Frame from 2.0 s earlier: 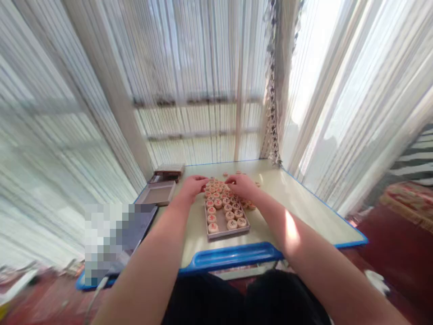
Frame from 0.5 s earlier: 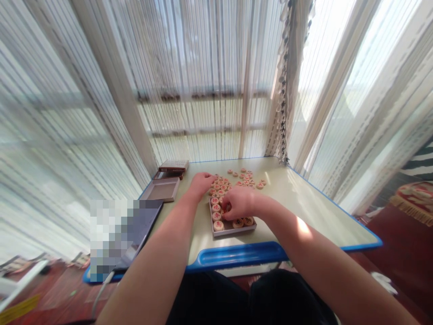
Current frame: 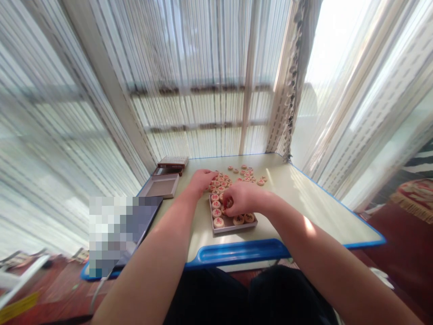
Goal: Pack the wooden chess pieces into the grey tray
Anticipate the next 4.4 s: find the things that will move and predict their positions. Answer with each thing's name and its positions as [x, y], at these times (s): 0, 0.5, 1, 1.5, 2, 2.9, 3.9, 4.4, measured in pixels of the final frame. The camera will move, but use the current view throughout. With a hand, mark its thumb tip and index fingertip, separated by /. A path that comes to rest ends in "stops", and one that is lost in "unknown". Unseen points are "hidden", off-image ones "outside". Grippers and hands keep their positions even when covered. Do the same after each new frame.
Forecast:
round wooden chess piece: hidden hidden hidden [214, 179] [224, 188] [223, 196] stops
left hand: [219, 173]/[218, 178] [219, 174]/[217, 178] [219, 174]/[217, 179] [219, 174]/[217, 178] [225, 193]/[228, 189] [228, 194]/[225, 193] [208, 178]/[212, 176] [219, 183]/[218, 181]
right hand: [229, 212]/[228, 209] [228, 209]/[228, 207] [228, 208]/[228, 207] [238, 171]/[236, 172] [250, 175]/[248, 175] [252, 175]/[245, 173] [248, 178]/[246, 176] [246, 176]/[243, 173]

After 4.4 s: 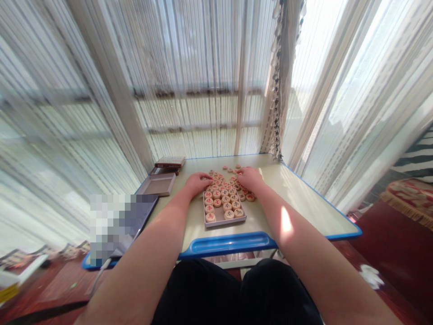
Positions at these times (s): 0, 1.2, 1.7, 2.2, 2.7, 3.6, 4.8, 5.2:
round wooden chess piece: [206, 179] [205, 178] [215, 171] [219, 173] [224, 178] [216, 197] stops
left hand: [213, 182]/[212, 180] [213, 182]/[211, 178] [218, 172]/[215, 169] [222, 173]/[220, 170] [216, 170]/[217, 167] [214, 165]/[216, 166] [218, 167]/[220, 170] [218, 167]/[220, 170]
right hand: [239, 175]/[237, 172] [238, 177]/[235, 175] [224, 175]/[222, 168] [222, 177]/[221, 173] [223, 181]/[224, 179] [217, 204]/[219, 198] stops

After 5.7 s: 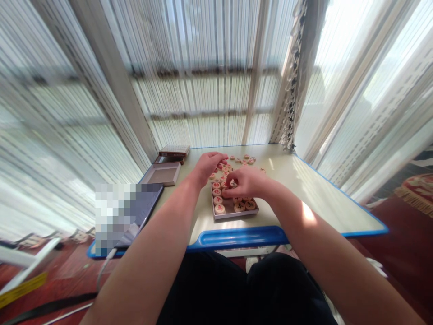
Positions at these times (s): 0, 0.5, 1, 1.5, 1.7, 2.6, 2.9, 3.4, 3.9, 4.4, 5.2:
round wooden chess piece: hidden hidden hidden hidden hidden [239, 171] [237, 164] [233, 160] [233, 159] [230, 166] [230, 206]
left hand: [227, 155]/[228, 160] [228, 165]/[227, 169] [232, 166]/[232, 177] [228, 158]/[229, 171] [223, 154]/[224, 166] [224, 160]/[222, 168] [228, 161]/[225, 162] [233, 161]/[233, 161] [232, 159]/[234, 165] [230, 161]/[230, 172] [228, 153]/[232, 173]
right hand: [224, 193]/[230, 189] [233, 162]/[231, 174] [235, 171]/[234, 175] [238, 171]/[236, 173] [236, 171]/[237, 172] [239, 173]/[241, 173] [238, 166]/[240, 162] [235, 160]/[236, 157] [234, 159]/[235, 154] [230, 168]/[232, 164] [235, 213]/[233, 206]

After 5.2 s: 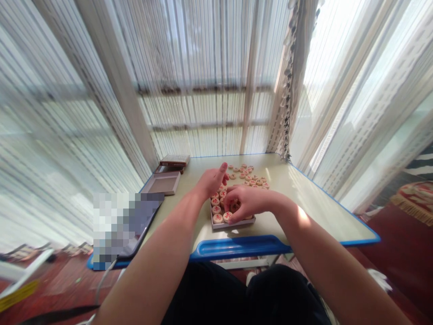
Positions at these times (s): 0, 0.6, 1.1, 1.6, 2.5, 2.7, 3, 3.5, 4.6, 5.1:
round wooden chess piece: hidden hidden hidden hidden hidden hidden hidden [234, 183] [225, 207] [225, 211]
left hand: [226, 164]/[229, 183] [228, 165]/[230, 184] [231, 167]/[230, 185] [231, 168]/[230, 184] [213, 188]/[212, 185] [216, 183]/[214, 184] [212, 181]/[214, 182] [206, 182]/[214, 179] [212, 176]/[216, 176] [215, 178]/[218, 179]
right hand: [232, 223]/[230, 215] [231, 221]/[227, 216] [229, 219]/[226, 217] [229, 211]/[223, 211] [249, 176]/[243, 177] [231, 186]/[228, 191] [233, 181]/[231, 185] [240, 183]/[232, 182] [229, 211]/[226, 208] [229, 216]/[228, 216]

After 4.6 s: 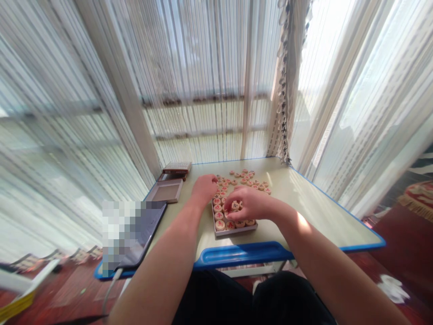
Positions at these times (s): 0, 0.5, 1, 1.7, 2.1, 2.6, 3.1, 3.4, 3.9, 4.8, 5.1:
round wooden chess piece: hidden hidden hidden hidden hidden [243, 187] [244, 187] [243, 187] [234, 195] [228, 220] [229, 222]
left hand: [213, 182]/[217, 182] [216, 184]/[219, 185] [216, 182]/[219, 182] [225, 183]/[229, 180] [221, 186]/[227, 184] [215, 183]/[221, 173] [218, 184]/[224, 180] [224, 186]/[225, 176] [215, 189]/[223, 182] [214, 186]/[223, 186] [213, 188]/[223, 187]
right hand: [230, 217]/[228, 214] [231, 223]/[230, 223] [228, 218]/[231, 221] [233, 181]/[229, 182] [233, 180]/[231, 184] [246, 184]/[240, 182] [244, 186]/[243, 185] [244, 186]/[244, 186] [235, 197]/[233, 192] [227, 219]/[225, 218] [226, 218]/[225, 214]

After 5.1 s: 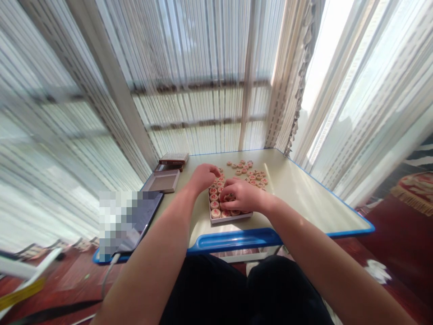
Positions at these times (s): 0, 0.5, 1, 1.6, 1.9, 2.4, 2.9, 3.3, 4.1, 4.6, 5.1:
round wooden chess piece: hidden hidden [248, 193] [250, 193] [249, 192] [243, 174] [234, 171] [230, 175] [226, 210] stops
left hand: [210, 178]/[220, 177] [214, 176]/[220, 173] [215, 173]/[209, 168] [218, 169]/[217, 169] [218, 171]/[217, 172] [223, 167]/[224, 170] [232, 173]/[234, 177] [230, 172]/[232, 178] [218, 166]/[218, 172] [202, 209]/[204, 202] [201, 210]/[204, 205]
right hand: [222, 206]/[221, 202] [229, 183]/[230, 184] [262, 175]/[260, 174] [253, 190]/[257, 192] [253, 193]/[252, 189] [241, 179]/[240, 172] [236, 173]/[239, 171] [231, 181]/[230, 171] [226, 216]/[225, 207] stops

